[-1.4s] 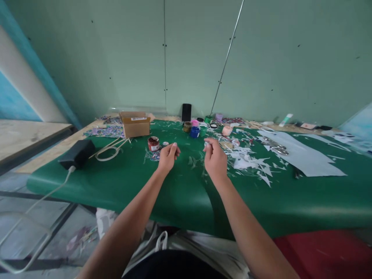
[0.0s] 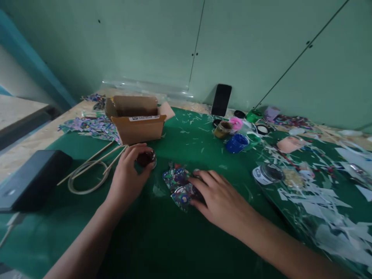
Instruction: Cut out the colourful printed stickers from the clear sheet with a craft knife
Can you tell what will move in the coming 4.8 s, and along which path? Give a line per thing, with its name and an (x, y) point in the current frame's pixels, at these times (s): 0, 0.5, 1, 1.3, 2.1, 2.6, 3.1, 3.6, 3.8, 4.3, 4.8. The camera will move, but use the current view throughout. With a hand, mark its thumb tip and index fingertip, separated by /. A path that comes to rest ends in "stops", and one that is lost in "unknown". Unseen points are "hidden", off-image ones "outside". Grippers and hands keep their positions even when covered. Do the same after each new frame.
small jar of dark red paint: (145, 159) (147, 159) (160, 165) (159, 167) (164, 163) (162, 152) stops
bunch of colourful printed stickers: (180, 187) (176, 184) (186, 186) (180, 180) (202, 178) (218, 175) (214, 175) (213, 178) (217, 183) (221, 182) (211, 182)
left hand: (150, 162)/(149, 152) (152, 167)/(147, 148) (163, 173)/(160, 154) (163, 174)/(158, 152) (170, 164)/(175, 143) (217, 177)/(223, 160) (196, 161)/(213, 155) (204, 164)/(206, 146) (205, 178)/(205, 157) (202, 169)/(200, 160) (197, 154)/(194, 150)
right hand: (192, 200)/(188, 180) (176, 204)/(168, 179) (191, 199)/(183, 176) (183, 190)/(174, 177) (204, 186)/(196, 169) (228, 181)/(220, 171) (225, 180)/(220, 169) (221, 187)/(219, 165) (230, 177)/(224, 166) (243, 168)/(245, 167) (223, 188)/(218, 175)

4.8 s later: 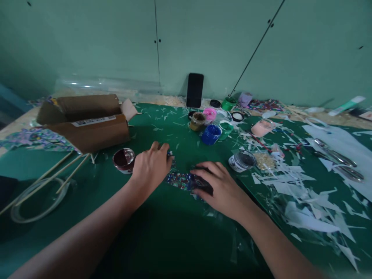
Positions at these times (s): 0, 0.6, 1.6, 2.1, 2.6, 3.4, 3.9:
bunch of colourful printed stickers: (186, 181) (199, 186) (197, 176) stops
shiny metal hand tool: (335, 153) (335, 153) (338, 150) (339, 149) (324, 157) (265, 185) (259, 186)
left hand: (169, 155)/(167, 150) (182, 181)/(186, 179) (197, 177)/(200, 159) (193, 170)/(199, 155) (193, 171)/(198, 156) (190, 174)/(194, 159) (189, 174)/(193, 158)
right hand: (197, 186)/(191, 174) (197, 169)/(190, 157) (340, 139)/(324, 136) (352, 134)/(346, 136) unknown

